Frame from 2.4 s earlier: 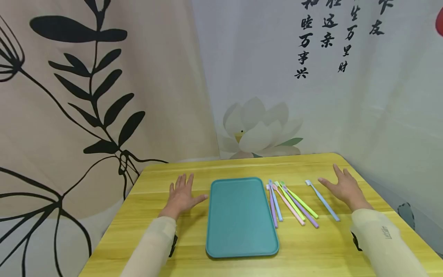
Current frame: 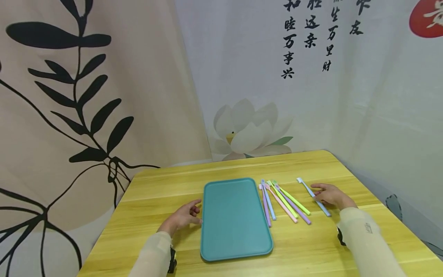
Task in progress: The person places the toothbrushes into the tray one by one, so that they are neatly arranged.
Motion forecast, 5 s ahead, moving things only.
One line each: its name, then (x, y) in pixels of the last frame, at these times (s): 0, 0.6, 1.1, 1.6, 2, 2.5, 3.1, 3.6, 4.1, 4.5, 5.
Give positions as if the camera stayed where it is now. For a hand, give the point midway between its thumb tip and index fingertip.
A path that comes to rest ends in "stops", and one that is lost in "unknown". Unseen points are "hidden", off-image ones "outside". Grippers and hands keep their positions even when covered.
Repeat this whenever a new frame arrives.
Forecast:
light blue toothbrush: (314, 197) (314, 197) (314, 197) (315, 197) (316, 196) (307, 185) (283, 180) (266, 181) (255, 183) (245, 185) (233, 191)
right hand: (309, 192) (307, 193) (307, 194) (307, 193) (308, 191) (300, 182) (277, 178) (261, 178) (251, 180) (241, 183) (229, 189)

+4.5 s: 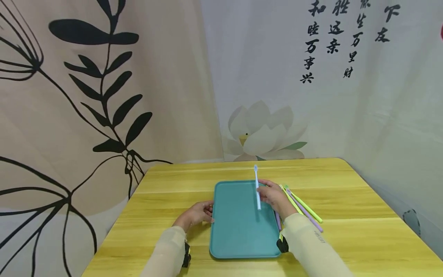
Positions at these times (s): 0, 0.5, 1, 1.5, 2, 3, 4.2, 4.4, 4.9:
light blue toothbrush: (258, 187) (245, 192) (234, 199) (228, 202) (224, 204) (224, 210) stops
right hand: (254, 184) (241, 190) (230, 196) (224, 199) (222, 202) (222, 206) (220, 208) stops

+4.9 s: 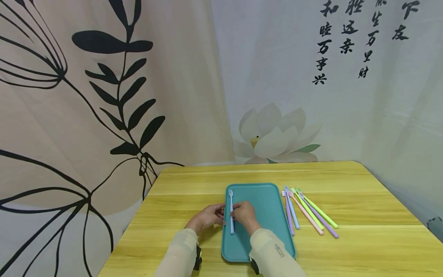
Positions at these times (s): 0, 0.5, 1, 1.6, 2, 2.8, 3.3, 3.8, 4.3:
right hand: (228, 211) (228, 210) (231, 208) (236, 198) (250, 189) (297, 182) (314, 192) (318, 202) (316, 207)

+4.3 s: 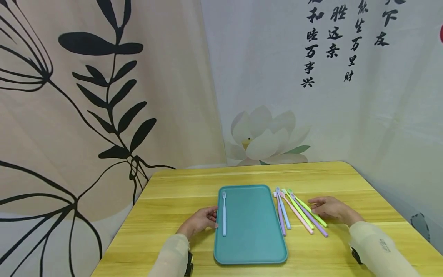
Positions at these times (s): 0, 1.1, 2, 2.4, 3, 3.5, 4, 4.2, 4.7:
lime green toothbrush: (308, 208) (310, 209) (310, 208) (314, 196) (302, 186) (292, 186) (278, 189) (273, 190) (262, 193)
right hand: (306, 207) (304, 206) (304, 206) (309, 195) (298, 185) (287, 186) (274, 189) (268, 189) (257, 192)

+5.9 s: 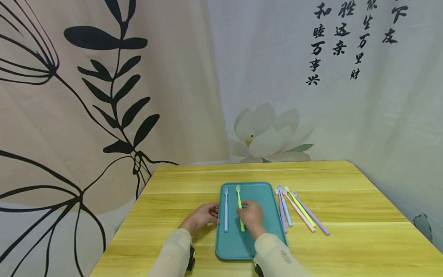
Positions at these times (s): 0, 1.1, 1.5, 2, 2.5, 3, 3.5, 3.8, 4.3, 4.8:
right hand: (236, 207) (230, 210) (229, 209) (229, 206) (232, 201) (236, 194) (252, 185) (267, 183) (290, 188) (303, 197)

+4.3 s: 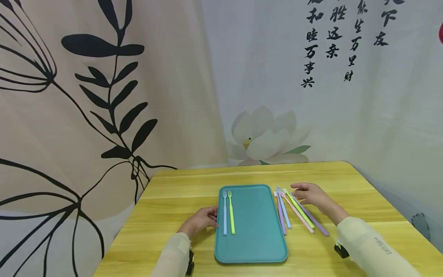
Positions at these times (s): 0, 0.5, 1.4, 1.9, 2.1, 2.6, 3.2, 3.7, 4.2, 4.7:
purple toothbrush: (310, 215) (310, 215) (310, 215) (310, 215) (310, 213) (310, 212) (311, 211) (309, 202) (308, 200) (304, 196)
right hand: (287, 190) (300, 199) (303, 209) (303, 210) (302, 209) (301, 207) (302, 206) (303, 197) (303, 195) (299, 191)

